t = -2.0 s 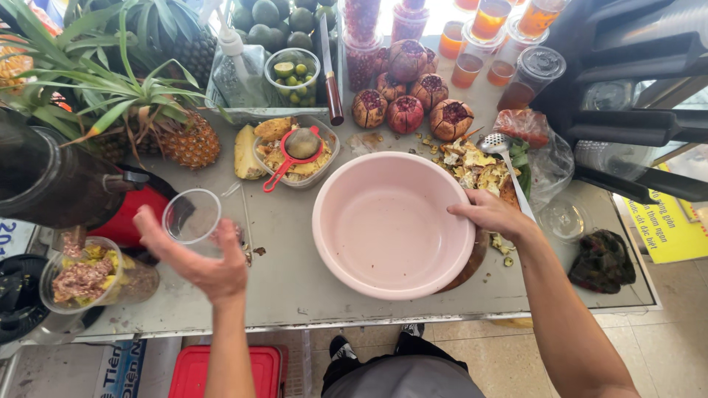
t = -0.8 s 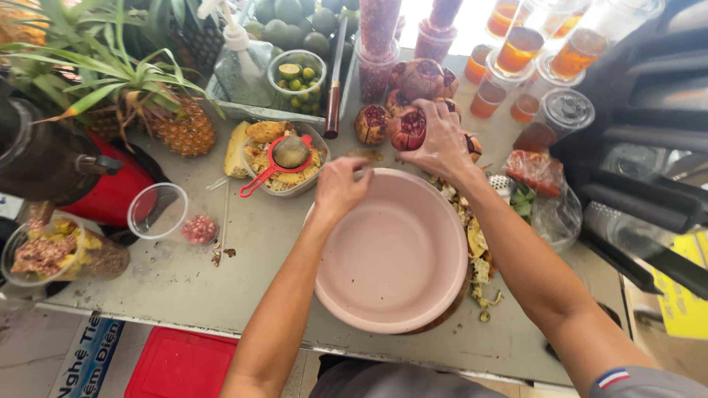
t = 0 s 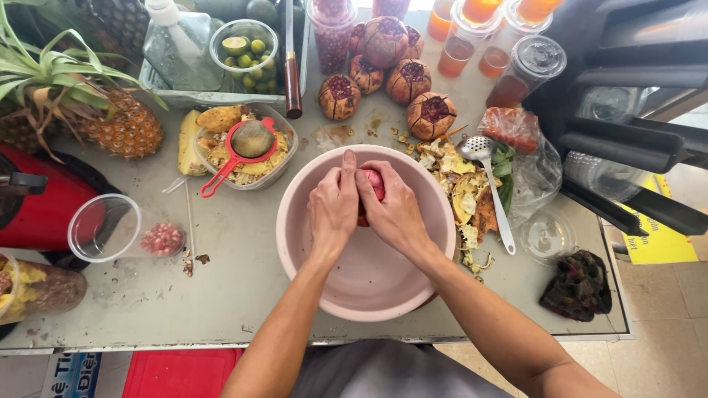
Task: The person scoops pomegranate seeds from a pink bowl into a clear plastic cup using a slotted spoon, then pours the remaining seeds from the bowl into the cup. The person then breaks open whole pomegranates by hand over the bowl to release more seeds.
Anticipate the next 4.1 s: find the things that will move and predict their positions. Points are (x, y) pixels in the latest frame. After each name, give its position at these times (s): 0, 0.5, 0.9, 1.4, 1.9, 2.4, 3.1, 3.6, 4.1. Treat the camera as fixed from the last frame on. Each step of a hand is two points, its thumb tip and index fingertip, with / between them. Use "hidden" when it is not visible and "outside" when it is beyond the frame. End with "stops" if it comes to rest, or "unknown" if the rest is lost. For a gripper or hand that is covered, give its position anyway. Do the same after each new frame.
dark red pomegranate: (368, 190) (365, 198) (367, 195) (355, 205) (370, 221) (365, 209) (364, 192) (376, 206) (376, 217)
left hand: (349, 155)/(355, 180) (344, 156)/(352, 189) (328, 160)/(349, 170) (334, 157)/(348, 177) (331, 153)/(355, 187) (340, 160)/(349, 167) (297, 167)/(339, 172) (349, 209)/(349, 193) (360, 181)/(354, 177)
right hand: (360, 174)/(365, 167) (372, 173)/(369, 170) (412, 160)/(383, 170) (371, 232)/(374, 198) (381, 232)/(373, 213) (356, 195)/(350, 182) (409, 155)/(374, 169) (364, 197)/(369, 172) (387, 245)/(377, 170)

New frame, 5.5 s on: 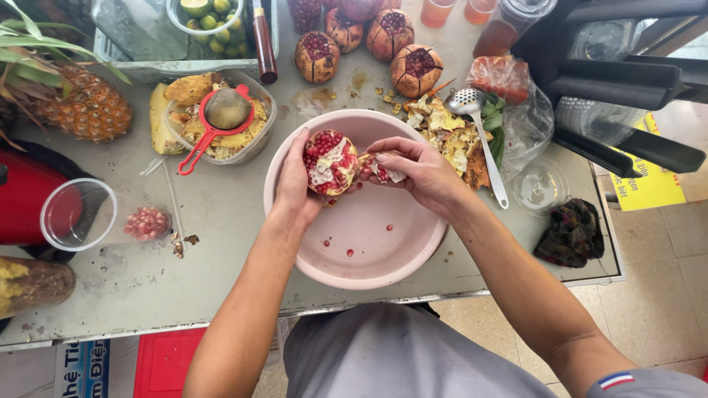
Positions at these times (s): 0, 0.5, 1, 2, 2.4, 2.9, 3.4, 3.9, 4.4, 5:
dark red pomegranate: (343, 165) (335, 165) (351, 170) (354, 160) (339, 174) (350, 168) (349, 161) (347, 165) (346, 153) (352, 185)
left hand: (303, 131)/(336, 135) (305, 119)/(337, 139) (335, 127)/(343, 151) (300, 131)/(333, 132) (293, 119)/(337, 144) (314, 127)/(335, 138) (326, 128)/(344, 140) (335, 140)/(339, 150) (284, 141)/(322, 141) (333, 138)/(326, 139)
right hand: (384, 156)/(372, 149) (367, 183)/(363, 169) (348, 155)/(340, 140) (387, 156)/(384, 134) (364, 212)/(352, 187) (349, 155)/(345, 138) (352, 142)/(348, 126) (361, 139)/(349, 139) (411, 118)/(381, 126) (395, 89)/(423, 47)

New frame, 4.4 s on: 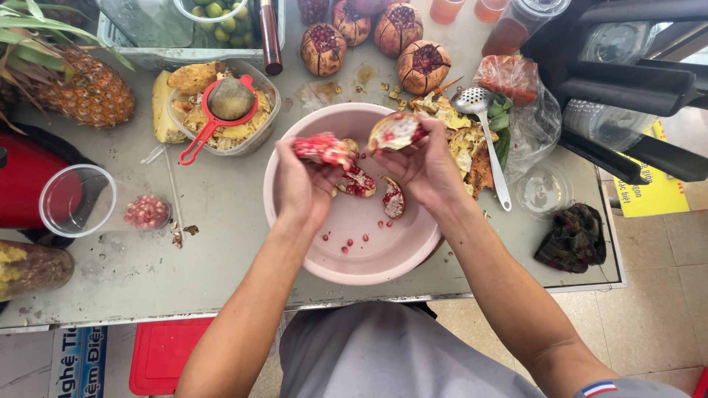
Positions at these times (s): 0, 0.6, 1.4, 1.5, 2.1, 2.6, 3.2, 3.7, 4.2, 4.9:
dark red pomegranate: (354, 149) (359, 182) stops
orange-tan scored pomegranate: (424, 67) (422, 72) (386, 98) (376, 128) (363, 158) (361, 170) (359, 170) (362, 188) (347, 193) (359, 181)
left hand: (291, 136)/(329, 136) (340, 134)/(333, 135) (346, 103)/(340, 100) (353, 103)/(348, 101) (357, 126)/(354, 136) (338, 119)/(349, 141) (310, 120)/(342, 139) (346, 143)/(355, 168) (314, 139)/(323, 150) (327, 115)/(345, 129)
right hand: (420, 117)/(389, 123) (404, 87)/(434, 44) (367, 143)/(403, 39) (351, 172)/(381, 67) (363, 140)/(369, 126) (369, 142)/(365, 135) (402, 133)/(376, 131) (386, 204)/(369, 165) (365, 216)/(359, 177) (353, 165)/(356, 127)

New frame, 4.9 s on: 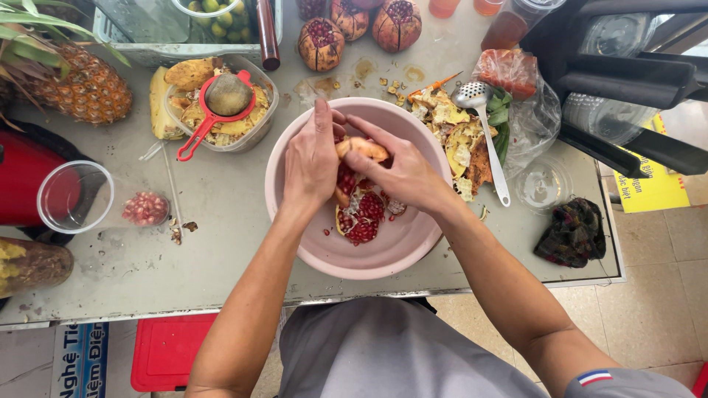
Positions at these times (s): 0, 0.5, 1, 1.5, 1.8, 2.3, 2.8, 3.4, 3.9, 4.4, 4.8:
orange-tan scored pomegranate: (356, 171) (364, 160) (354, 158) (349, 161) (354, 156) (354, 163) (350, 166) (355, 166) (343, 166) (349, 178) (364, 188)
left hand: (323, 104)/(341, 120) (350, 117)/(351, 134) (301, 114)/(341, 123) (296, 102)/(323, 116) (332, 114)/(345, 136) (325, 116)/(351, 138) (305, 111)/(329, 123) (331, 122)/(339, 130) (305, 124)/(337, 146) (309, 127)/(320, 154) (391, 181)/(385, 182)
right hand: (350, 155)/(352, 117) (364, 136)/(358, 128) (404, 124)/(380, 124) (369, 195)/(367, 150) (367, 148)/(369, 119) (379, 140)/(358, 134) (369, 202)/(362, 159) (350, 158)/(346, 130) (367, 139)/(351, 139) (360, 172)/(358, 143) (387, 143)/(378, 128)

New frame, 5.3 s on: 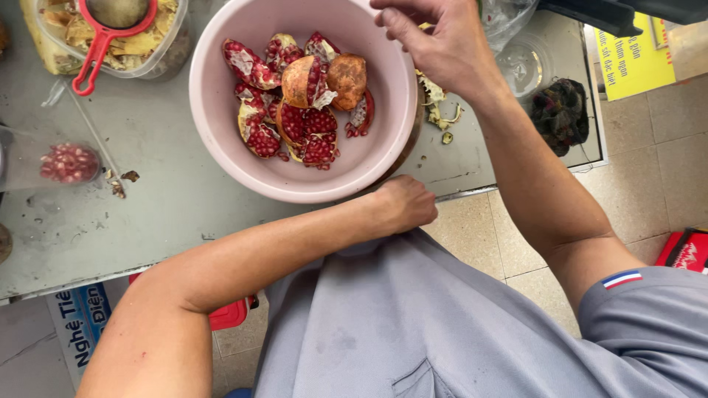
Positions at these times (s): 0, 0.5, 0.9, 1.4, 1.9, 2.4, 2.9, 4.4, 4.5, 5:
pinkish scored pomegranate: hidden hidden hidden outside outside outside (281, 24) (281, 26) (281, 28) (280, 34)
left hand: (411, 213)/(409, 214) (413, 209)/(415, 209) (353, 122)/(348, 120) outside outside outside outside outside outside/(258, 8) outside/(267, 18)
right hand: (387, 15)/(377, 3) (369, 32)/(356, 20) outside outside outside outside outside (255, 17)/outside (260, 12)/outside outside

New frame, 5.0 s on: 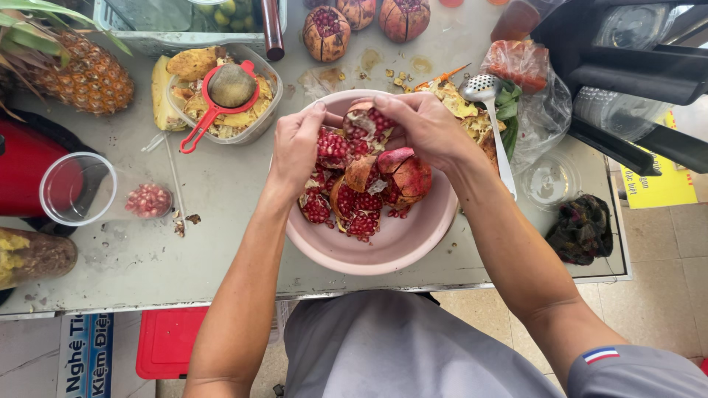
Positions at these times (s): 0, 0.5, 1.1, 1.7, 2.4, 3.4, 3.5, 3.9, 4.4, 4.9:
pinkish scored pomegranate: (354, 137) (358, 129) (350, 137) (385, 152) (354, 133) (366, 135) (367, 134) (372, 133) (361, 143) (374, 155)
left hand: (318, 103)/(344, 123) (339, 133)/(336, 128) (345, 141)/(329, 121) (340, 157)/(320, 135) (350, 104)/(335, 118) (324, 95)/(360, 116) (318, 97)/(352, 111) (311, 99)/(353, 108) (305, 97)/(344, 120) (357, 126)/(365, 122)
right hand: (379, 97)/(361, 109) (398, 83)/(378, 99) (357, 138)/(356, 97) (393, 194)/(393, 125) (379, 133)/(369, 110) (403, 116)/(372, 113) (416, 112)/(381, 110) (436, 112)/(401, 104) (386, 155)/(389, 120) (369, 147)/(363, 128)

